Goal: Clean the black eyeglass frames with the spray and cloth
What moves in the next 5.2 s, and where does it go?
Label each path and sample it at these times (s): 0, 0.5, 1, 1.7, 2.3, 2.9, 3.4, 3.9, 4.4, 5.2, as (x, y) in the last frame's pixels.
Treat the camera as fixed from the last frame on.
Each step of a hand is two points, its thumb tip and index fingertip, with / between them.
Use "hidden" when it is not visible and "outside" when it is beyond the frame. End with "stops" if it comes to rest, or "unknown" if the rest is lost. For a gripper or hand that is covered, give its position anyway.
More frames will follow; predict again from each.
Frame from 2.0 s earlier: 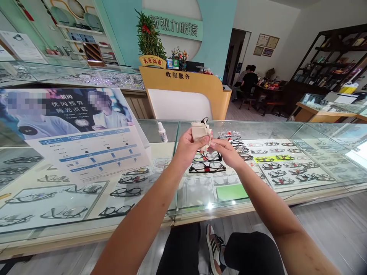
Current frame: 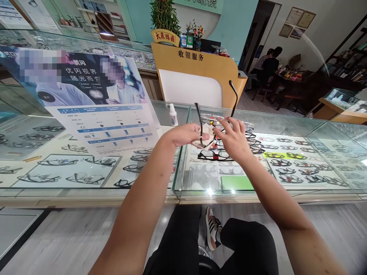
black eyeglasses: (217, 131) (221, 125) (224, 123) (222, 124) (222, 121) (218, 123) (227, 120) (238, 116) (233, 120) (234, 118)
beige cleaning cloth: (204, 136) (214, 130) (217, 131) (218, 133) (216, 129) (212, 128) (211, 128) (207, 115) (218, 121) (223, 126)
left hand: (207, 117)/(209, 125) (224, 134)/(220, 134) (226, 130)/(225, 132) (228, 133)/(224, 132) (226, 124)/(221, 125) (225, 132)/(219, 132) (213, 121)/(215, 122) (210, 119)/(208, 115) (223, 120)/(221, 120) (233, 125)/(231, 126)
right hand: (221, 136)/(209, 130) (223, 126)/(221, 129) (226, 124)/(225, 126) (225, 125)/(225, 130) (224, 123)/(220, 127) (223, 129)/(215, 127) (231, 122)/(225, 120) (240, 115)/(241, 124) (234, 118)/(236, 127) (236, 118)/(235, 126)

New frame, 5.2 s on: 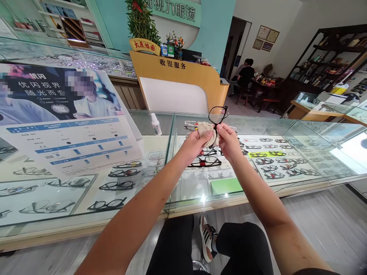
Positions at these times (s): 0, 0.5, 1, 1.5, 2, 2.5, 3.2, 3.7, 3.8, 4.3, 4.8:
black eyeglasses: (215, 125) (216, 125) (214, 126) (212, 128) (211, 124) (194, 115) (191, 122) (192, 121) (190, 122) (185, 119) (192, 122)
beige cleaning cloth: (206, 133) (208, 136) (207, 138) (203, 137) (201, 132) (185, 124) (182, 131) (185, 133) (184, 132) (177, 131) (181, 132)
left hand: (215, 132)/(214, 132) (219, 141)/(216, 131) (219, 137)/(215, 132) (208, 125)/(210, 133) (207, 125)/(205, 129) (191, 123)/(188, 122) (194, 131)/(190, 126) (194, 133)/(191, 129) (195, 134)/(190, 128) (181, 121)/(184, 128) (193, 128)/(188, 130)
right hand: (216, 126)/(217, 133) (218, 124)/(216, 131) (217, 126)/(217, 133) (215, 128)/(214, 133) (211, 124)/(211, 130) (194, 116)/(189, 123) (191, 124)/(189, 130) (194, 121)/(190, 125) (193, 123)/(189, 127) (193, 122)/(190, 124) (193, 128)/(186, 126)

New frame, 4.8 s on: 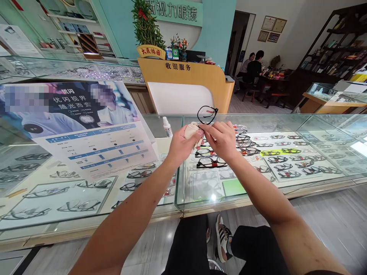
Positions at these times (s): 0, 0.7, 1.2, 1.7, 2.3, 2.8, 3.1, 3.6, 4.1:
black eyeglasses: (203, 123) (212, 120) (203, 128) (199, 136) (201, 139) (201, 138) (201, 136) (205, 135) (204, 135)
beige cleaning cloth: (194, 133) (184, 123) (187, 122) (188, 121) (193, 131) stops
left hand: (205, 129)/(200, 131) (180, 114)/(187, 114) (185, 115)/(188, 116) (186, 115)/(191, 115) (200, 128)/(197, 129) (202, 126)/(197, 126) (200, 126)/(196, 127) (204, 129)/(199, 129) (202, 128)/(198, 128)
right hand: (205, 128)/(197, 127) (216, 117)/(214, 118) (202, 128)/(206, 132) (196, 134)/(201, 138) (199, 137)/(203, 140) (199, 136)/(204, 140) (199, 134)/(205, 139) (203, 134)/(206, 138) (203, 134)/(204, 139)

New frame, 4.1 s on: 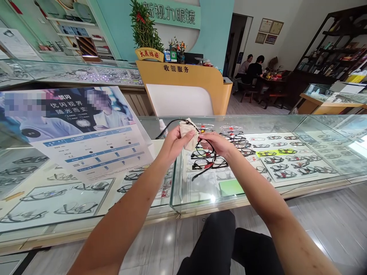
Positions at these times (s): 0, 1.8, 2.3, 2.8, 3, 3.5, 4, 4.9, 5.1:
black eyeglasses: (198, 137) (203, 140) (206, 132) (212, 122) (216, 118) (213, 122) (189, 146) (196, 120) (195, 121)
beige cleaning cloth: (189, 134) (193, 135) (187, 130) (180, 142) (182, 143) hidden hidden (179, 151) (179, 151)
left hand: (197, 131)/(193, 130) (203, 135)/(198, 132) (185, 122)/(186, 125) (185, 143)/(178, 140) (186, 147)/(181, 143) (200, 135)/(202, 131) (177, 125)/(181, 124) (171, 119)/(170, 116) (169, 120)/(168, 116)
right hand: (197, 136)/(199, 141) (202, 136)/(203, 139) (205, 128)/(206, 134) (213, 119)/(212, 124) (218, 116)/(215, 119) (214, 120)/(210, 123) (223, 117)/(217, 125) (216, 123)/(218, 124) (217, 122)/(218, 123)

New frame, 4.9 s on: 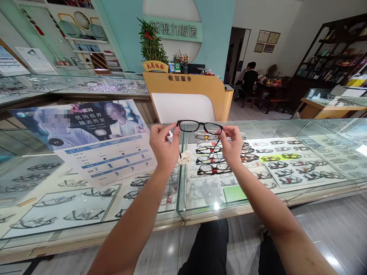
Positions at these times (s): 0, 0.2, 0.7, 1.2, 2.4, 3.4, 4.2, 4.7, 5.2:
black eyeglasses: (201, 127) (200, 128) (188, 119) (191, 119) (195, 122) (199, 122) stops
left hand: (178, 127)/(177, 124) (176, 128)/(176, 124) (170, 127)/(164, 120) (184, 130)/(169, 118) (190, 133)/(171, 122) (191, 132)/(178, 122) stops
right hand: (220, 130)/(222, 130) (221, 129)/(221, 129) (211, 122)/(210, 116) (203, 129)/(212, 114) (206, 130)/(210, 118) (210, 131)/(219, 115) (211, 131)/(217, 116) stops

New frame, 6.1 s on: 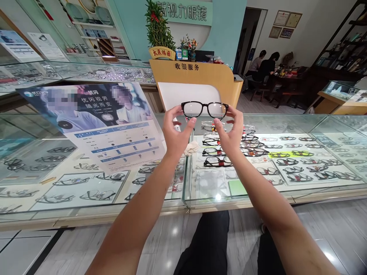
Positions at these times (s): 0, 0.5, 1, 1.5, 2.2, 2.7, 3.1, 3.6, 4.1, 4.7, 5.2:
black eyeglasses: (205, 109) (205, 109) (206, 110) (203, 112) (204, 115) (206, 118) (207, 120) (211, 126) (214, 133) (246, 139) (272, 168)
left hand: (195, 119)/(181, 107) (198, 121)/(179, 102) (199, 123)/(181, 104) (199, 124)/(180, 105) (201, 125)/(180, 107) (203, 127)/(183, 107) (204, 128)/(186, 107) (207, 133)/(197, 112) (210, 135)/(199, 111) (205, 133)/(199, 118) (205, 131)/(202, 121)
right hand: (215, 121)/(227, 106) (215, 121)/(227, 103) (215, 121)/(226, 104) (213, 123)/(226, 104) (231, 116)/(229, 110) (229, 113)/(224, 113) (223, 116)/(220, 112) (212, 125)/(211, 127) (216, 131)/(214, 134) (249, 139)/(248, 140) (280, 161)/(280, 168)

